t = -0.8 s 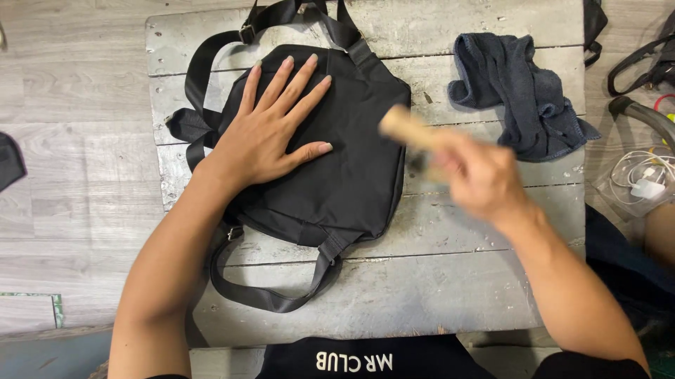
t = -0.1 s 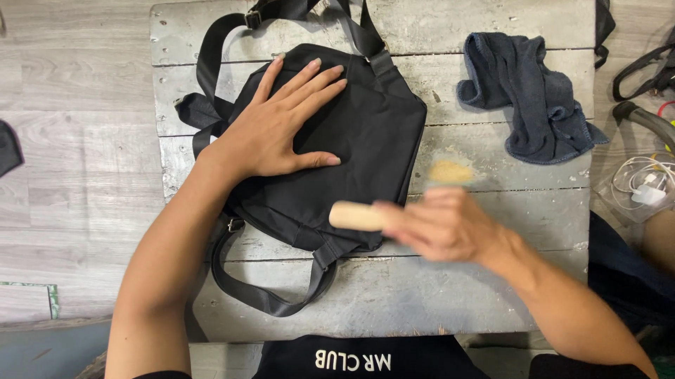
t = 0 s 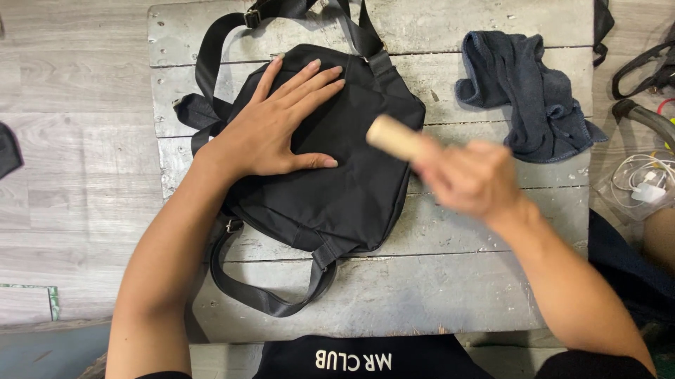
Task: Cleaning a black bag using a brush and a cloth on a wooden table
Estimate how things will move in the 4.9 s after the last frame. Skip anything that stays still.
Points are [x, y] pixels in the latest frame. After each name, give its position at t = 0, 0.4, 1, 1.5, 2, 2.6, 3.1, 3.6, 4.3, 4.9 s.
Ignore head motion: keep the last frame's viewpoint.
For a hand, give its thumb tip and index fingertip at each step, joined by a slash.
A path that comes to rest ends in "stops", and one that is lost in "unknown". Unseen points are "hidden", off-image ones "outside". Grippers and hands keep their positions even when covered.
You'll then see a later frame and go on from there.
wooden-handled brush: [409, 146] [404, 147] [406, 159] [379, 220] [377, 210] [418, 131] [381, 197] [372, 222] [396, 173] [393, 181]
right hand: [426, 160]/[415, 136] [424, 162]/[413, 142] [423, 175]/[427, 171] [395, 227]/[383, 210] [397, 215]/[379, 199] [429, 145]/[430, 126] [398, 208]/[388, 190] [383, 231]/[374, 206] [410, 189]/[413, 174] [419, 194]/[402, 173]

